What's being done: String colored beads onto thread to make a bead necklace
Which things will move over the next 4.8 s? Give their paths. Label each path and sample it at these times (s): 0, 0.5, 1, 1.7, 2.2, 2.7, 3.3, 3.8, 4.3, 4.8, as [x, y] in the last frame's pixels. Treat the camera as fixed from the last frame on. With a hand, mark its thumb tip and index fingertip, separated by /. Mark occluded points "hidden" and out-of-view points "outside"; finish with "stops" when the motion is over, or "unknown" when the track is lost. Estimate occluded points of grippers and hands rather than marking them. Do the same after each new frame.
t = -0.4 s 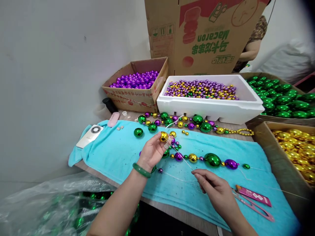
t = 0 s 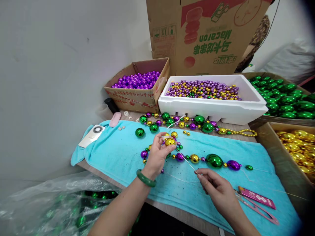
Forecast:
long metal needle: [186, 160] [188, 159] [190, 157] [204, 149] [196, 152] [195, 153] [189, 152] [191, 151] [195, 150] [197, 152]
medium gold bead: [170, 143] [173, 143] [187, 152] [212, 161] [207, 164] [205, 165] [200, 163] [201, 164] [205, 163] [207, 165]
small green bead: hidden hidden hidden hidden [180, 132] [179, 134] [194, 154] [195, 156] [197, 154] [200, 155]
medium purple bead: [172, 141] [172, 141] [172, 141] [172, 141] [172, 141] [172, 141] [172, 141] [172, 141] [174, 137] [176, 133]
left hand: [174, 145]/[165, 133] [179, 148]/[169, 133] [190, 155]/[182, 134] [192, 143]/[193, 141] [178, 131]/[179, 130] [179, 132]/[176, 131] [196, 151]/[191, 151] [197, 159]/[197, 152] [173, 141]/[176, 139] [180, 136]/[180, 129]
right hand: [198, 175]/[194, 174] [202, 173]/[199, 174] [203, 169]/[201, 171] [219, 170]/[216, 171] [213, 172]/[210, 172] [213, 174]/[210, 173] [204, 169]/[202, 168] [204, 169]/[203, 170] [209, 169]/[209, 170] [212, 171]/[211, 171]

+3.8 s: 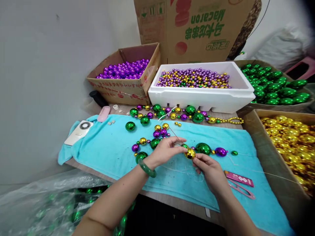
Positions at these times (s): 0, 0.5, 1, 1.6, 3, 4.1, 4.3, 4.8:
long metal needle: [181, 142] [184, 141] [187, 142] [181, 148] [191, 140] [185, 144] [184, 145] [183, 148]
medium gold bead: [190, 153] [193, 152] [195, 154] [190, 158] [197, 151] [194, 155] [193, 155] [192, 159]
small green bead: [185, 146] [186, 144] [188, 146] [182, 150] [191, 142] [187, 147] [186, 148] [186, 151]
medium purple bead: [164, 132] [166, 128] [167, 125] [162, 127] [187, 135] [182, 140] [180, 140] [179, 145]
small gold bead: [176, 123] [176, 123] [176, 123] [176, 123] [176, 123] [168, 124] [166, 125] [163, 130]
left hand: [186, 149]/[186, 142] [164, 133]/[167, 131] [170, 128]/[171, 120] [157, 125]/[162, 125] [168, 130]/[170, 127] [167, 125]/[171, 123] [165, 126]/[169, 123] [163, 130]/[168, 128]
right hand: [193, 158]/[193, 159] [198, 158]/[198, 159] [200, 159]/[200, 160] [196, 163]/[196, 164] [201, 158]/[200, 158] [201, 162]/[200, 161] [200, 162]/[198, 162] [199, 164]/[198, 164]

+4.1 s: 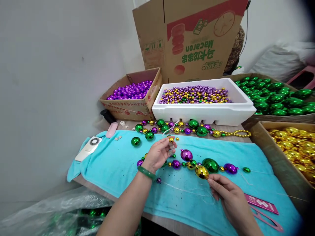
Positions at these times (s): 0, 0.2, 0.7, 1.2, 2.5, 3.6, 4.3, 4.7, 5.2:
long metal needle: [190, 160] [189, 160] [188, 164] [188, 169] hidden hidden [180, 167] [184, 171] [182, 168]
medium gold bead: [202, 172] [200, 172] [201, 176] [196, 177] hidden [138, 180] stops
small green bead: [194, 163] [193, 164] [192, 167] [189, 169] hidden [145, 181] stops
medium purple bead: [187, 155] [185, 156] [184, 160] [183, 162] hidden [151, 183] stops
small gold bead: [171, 140] [169, 140] [167, 146] [176, 156] [194, 188] [161, 183] stops
large green bead: [136, 142] [136, 142] [136, 142] [136, 142] [136, 142] [134, 140] [152, 148] [153, 149] [164, 156]
left hand: [170, 140]/[174, 138] [168, 141]/[172, 138] [167, 146]/[171, 144] [176, 153]/[177, 152] [198, 196]/[202, 200] [141, 138]/[136, 135] [148, 144]/[155, 145] [149, 147]/[154, 147] [167, 160]/[157, 141]
right hand: [209, 180]/[208, 179] [207, 180]/[205, 180] [207, 182]/[206, 183] [201, 185]/[201, 182] unknown

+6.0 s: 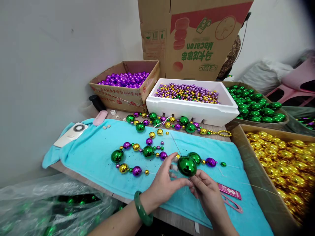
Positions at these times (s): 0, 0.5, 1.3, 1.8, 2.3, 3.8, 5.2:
long metal needle: [180, 153] [192, 162] [192, 166] [192, 168] [193, 169] [196, 166] [197, 165]
large green bead: [187, 166] [197, 172] [200, 181] [202, 183] [202, 182] [203, 182] [205, 182]
left hand: [188, 180]/[178, 154] [161, 186]/[166, 182] [162, 199]/[166, 198] stops
right hand: [191, 175]/[192, 178] [200, 179]/[199, 183] [202, 185]/[201, 185] [204, 186]/[202, 185] [203, 185]/[201, 185] [204, 186]/[202, 185] [204, 186]/[203, 185]

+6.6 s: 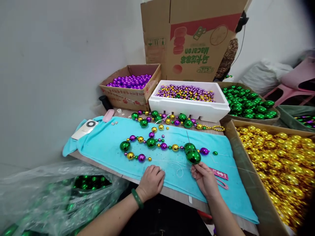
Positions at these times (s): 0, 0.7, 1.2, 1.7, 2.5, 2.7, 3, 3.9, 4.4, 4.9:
long metal needle: [190, 146] [190, 146] [189, 146] [188, 143] [192, 135] [190, 137] [190, 138] [177, 147] stops
large green bead: [193, 156] [193, 155] [192, 155] [191, 154] [194, 143] [193, 144] [194, 146] [185, 155] stops
small purple bead: [159, 140] [159, 140] [159, 140] [159, 140] hidden hidden hidden [160, 129] stops
left hand: [163, 176]/[164, 176] [162, 177]/[164, 176] [163, 177]/[164, 175] [163, 177]/[164, 175] [159, 135]/[159, 137] [160, 137]/[160, 139] [162, 135]/[164, 135] [158, 129]/[162, 126] stops
right hand: [195, 164]/[196, 164] [194, 163]/[195, 163] [194, 164]/[195, 164] [193, 163]/[195, 163] [195, 149]/[194, 148] [195, 149]/[194, 149] [197, 151]/[195, 152] [191, 161]/[191, 162] stops

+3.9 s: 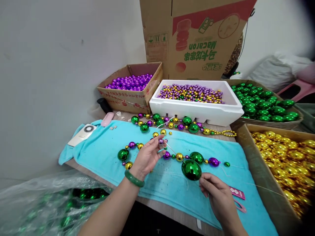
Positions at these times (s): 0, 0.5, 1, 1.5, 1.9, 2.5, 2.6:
long metal needle: [182, 159] [180, 160] [180, 159] [182, 161] [179, 163] [187, 156] [191, 156]
small purple bead: [161, 142] [160, 142] [160, 142] [162, 144] [176, 160] [188, 159] [192, 158]
left hand: [159, 140]/[163, 136] [161, 144]/[161, 139] [159, 143]/[161, 137] [161, 143]/[162, 138] [179, 159]/[174, 146] [181, 151]/[180, 146] [168, 138]/[168, 136]
right hand: [199, 179]/[199, 180] [198, 178]/[197, 180] [198, 176]/[198, 178] [200, 176]/[199, 179] [193, 175]/[193, 178] [198, 174]/[195, 176] [201, 173]/[198, 174]

